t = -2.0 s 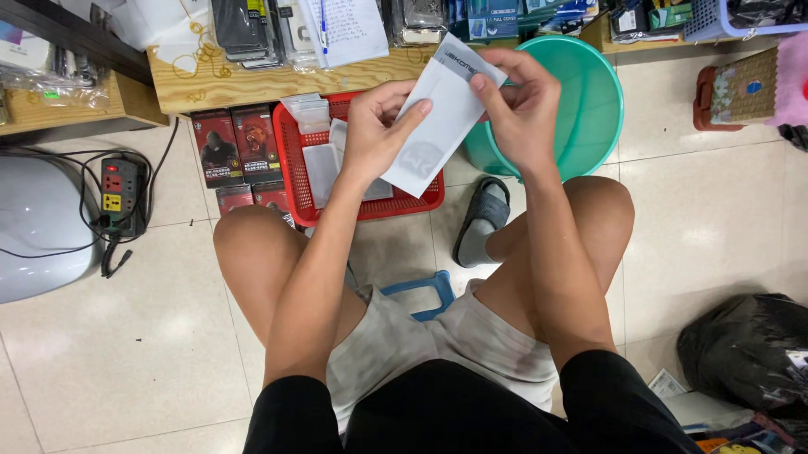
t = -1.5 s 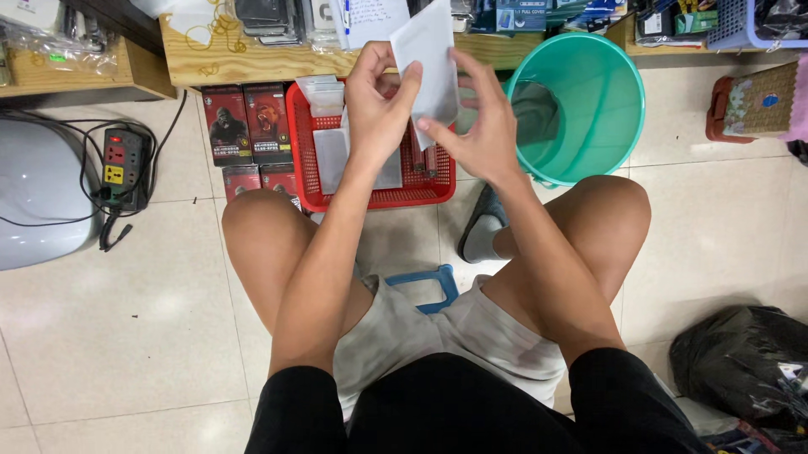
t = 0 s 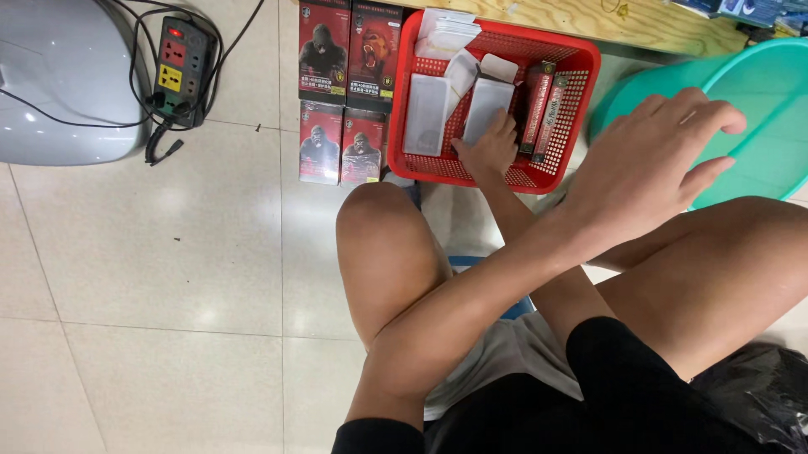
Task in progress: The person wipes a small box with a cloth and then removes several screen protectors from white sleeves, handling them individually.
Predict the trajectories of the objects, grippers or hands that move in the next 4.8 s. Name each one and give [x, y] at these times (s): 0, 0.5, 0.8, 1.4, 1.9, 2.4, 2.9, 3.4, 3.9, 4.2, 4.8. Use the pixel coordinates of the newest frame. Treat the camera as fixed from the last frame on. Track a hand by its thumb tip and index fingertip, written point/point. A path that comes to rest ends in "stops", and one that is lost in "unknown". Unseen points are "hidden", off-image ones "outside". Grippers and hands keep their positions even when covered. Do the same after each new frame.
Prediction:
white sleeve with screen protector: [489, 111] [485, 142] stops
white paper sleeve: [427, 115] [427, 115] [428, 114] [508, 98] [707, 115] [754, 113] [762, 144] [781, 170] [731, 143] [719, 77] [739, 81]
black screen protector: hidden hidden hidden hidden hidden hidden [776, 114] outside outside outside [766, 114]
left hand: [721, 160]/[723, 131] [723, 164]/[728, 130] [722, 164]/[727, 130] [729, 77]/[710, 16] [739, 94]/[696, 39] [765, 119]/[760, 40] [668, 170]/[758, 79] [720, 209]/[775, 106] [710, 178]/[724, 62] [697, 69]/[695, 52] [735, 68]/[695, 110]
right hand: [451, 142]/[501, 110] [421, 133]/[444, 133] [434, 133]/[442, 138] [513, 127]/[514, 120] [628, 195]/[674, 142] [661, 173]/[686, 172] [781, 134]/[780, 137] outside outside outside outside/[739, 92]

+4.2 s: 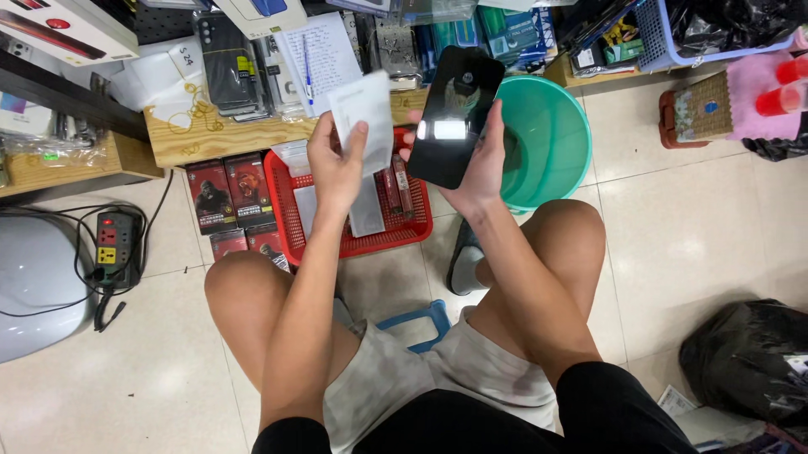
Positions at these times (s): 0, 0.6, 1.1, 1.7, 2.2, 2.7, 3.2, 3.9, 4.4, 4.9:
white paper sleeve: [362, 124] [359, 122] [360, 118] [373, 130] [393, 131] [389, 129] [358, 116] [375, 121] [375, 120] [383, 123]
black screen protector: [456, 117] [404, 132] [406, 134] [413, 140] [421, 147] [418, 146] [403, 133] [403, 135] [400, 137] [396, 141]
left hand: [365, 124]/[360, 116] [370, 117]/[378, 144] [373, 114]/[372, 143] [390, 125]/[378, 154] [406, 142]/[406, 148] [402, 144]/[398, 154] [370, 119]/[376, 126] [377, 127]/[387, 129] [377, 128]/[386, 129] [374, 138]/[391, 127]
right hand: [505, 97]/[413, 105] [433, 115]/[382, 127] [435, 120]/[404, 120] [436, 122]/[407, 127] [435, 128]/[411, 137] [434, 128]/[409, 135] [432, 126]/[433, 161] [423, 134]/[441, 171] [413, 139]/[431, 174] [404, 137]/[407, 149]

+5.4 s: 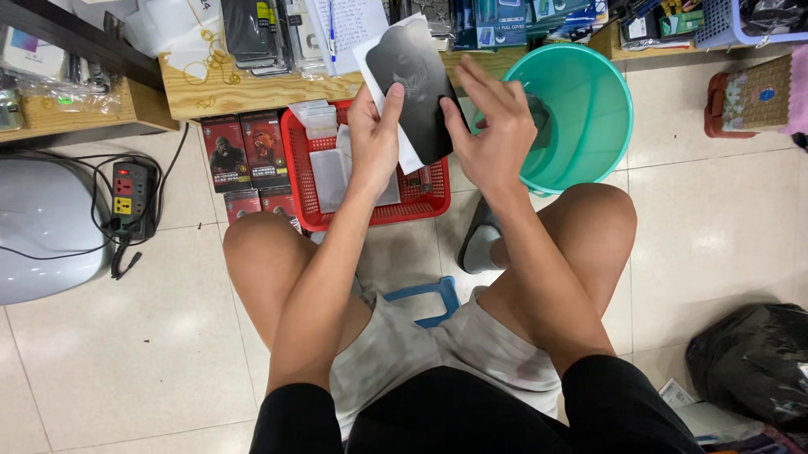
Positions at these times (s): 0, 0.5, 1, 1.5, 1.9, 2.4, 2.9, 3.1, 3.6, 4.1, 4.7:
white paper sleeve: [385, 95] [368, 79] [371, 83] [374, 79] [379, 83] [398, 103] [411, 117] [419, 126] [417, 134] [419, 140] [426, 130]
black screen protector: [414, 93] [415, 97] [416, 99] [418, 97] [417, 93] [430, 86] [528, 101] [531, 99] [506, 114] [518, 106] [524, 96]
left hand: [397, 86]/[404, 80] [396, 82]/[397, 75] [399, 85]/[402, 78] [399, 83]/[402, 95] [402, 88]/[400, 112] [424, 98]/[417, 114] [405, 89]/[406, 115] [420, 98]/[406, 124] [431, 120]/[421, 104] [434, 130]/[415, 122] [437, 141]/[425, 123]
right hand: [446, 96]/[453, 69] [431, 125]/[445, 89] [435, 122]/[447, 103] [439, 117]/[447, 99] [435, 114]/[447, 84] [408, 131]/[456, 80] [545, 106]/[490, 53] [524, 104]/[477, 62] [492, 122]/[453, 84] [501, 112]/[469, 64] [511, 95]/[478, 63]

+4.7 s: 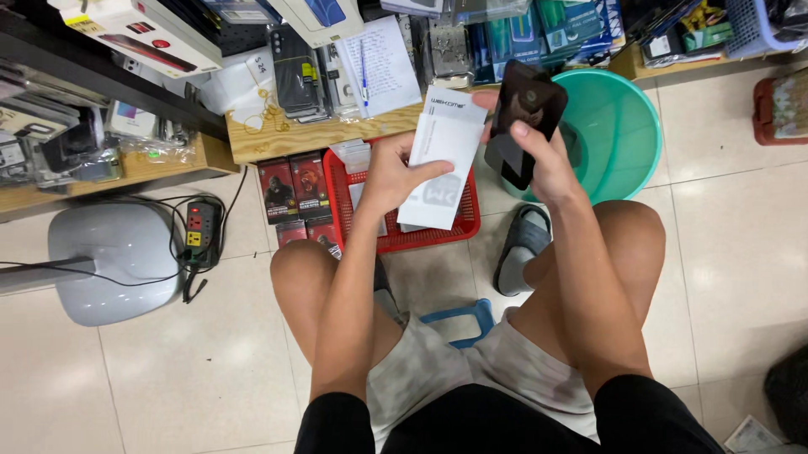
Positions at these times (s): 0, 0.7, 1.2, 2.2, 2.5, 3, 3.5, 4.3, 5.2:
white paper sleeve: [441, 159] [445, 163] [438, 163] [440, 167] [446, 190] [452, 202] [471, 201] [451, 185] [457, 159]
black screen protector: [525, 124] [521, 129] [520, 129] [559, 118] [563, 115] [525, 128] [512, 119] hidden hidden
left hand: [451, 168]/[440, 153] [452, 137]/[447, 149] [454, 149]/[446, 148] [445, 137]/[441, 155] [464, 161]/[443, 181] [477, 182]/[448, 193] [481, 171]/[474, 189] [459, 141]/[455, 160] [463, 151]/[458, 125]
right hand: [511, 124]/[483, 98] [512, 123]/[479, 107] [515, 120]/[476, 108] [613, 108]/[513, 90] [642, 108]/[525, 83] [585, 99]/[479, 110] [562, 103]/[526, 75] [499, 114]/[466, 121] [484, 122]/[489, 107]

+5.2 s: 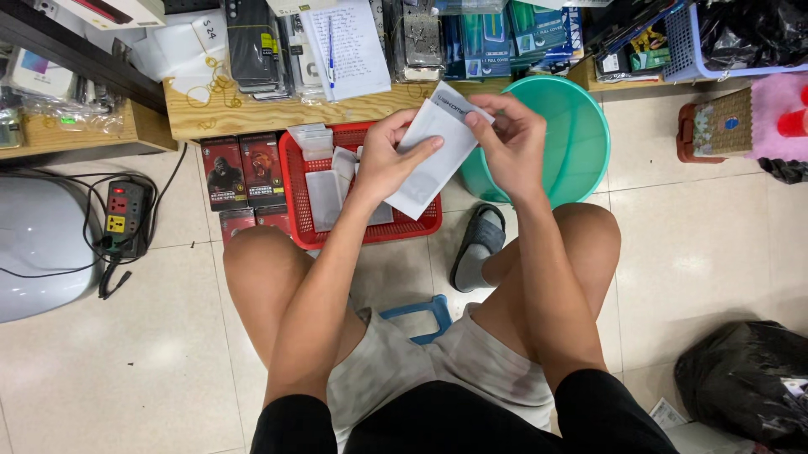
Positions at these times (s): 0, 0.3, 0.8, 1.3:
white paper sleeve: [436, 150] [423, 154] [398, 128] [374, 139]
left hand: [443, 141]/[438, 114] [429, 130]/[422, 109] [383, 111]/[377, 89] [347, 108]/[322, 84]
right hand: [466, 114]/[471, 98] [457, 120]/[462, 90] [401, 160]/[412, 122] [363, 168]/[378, 132]

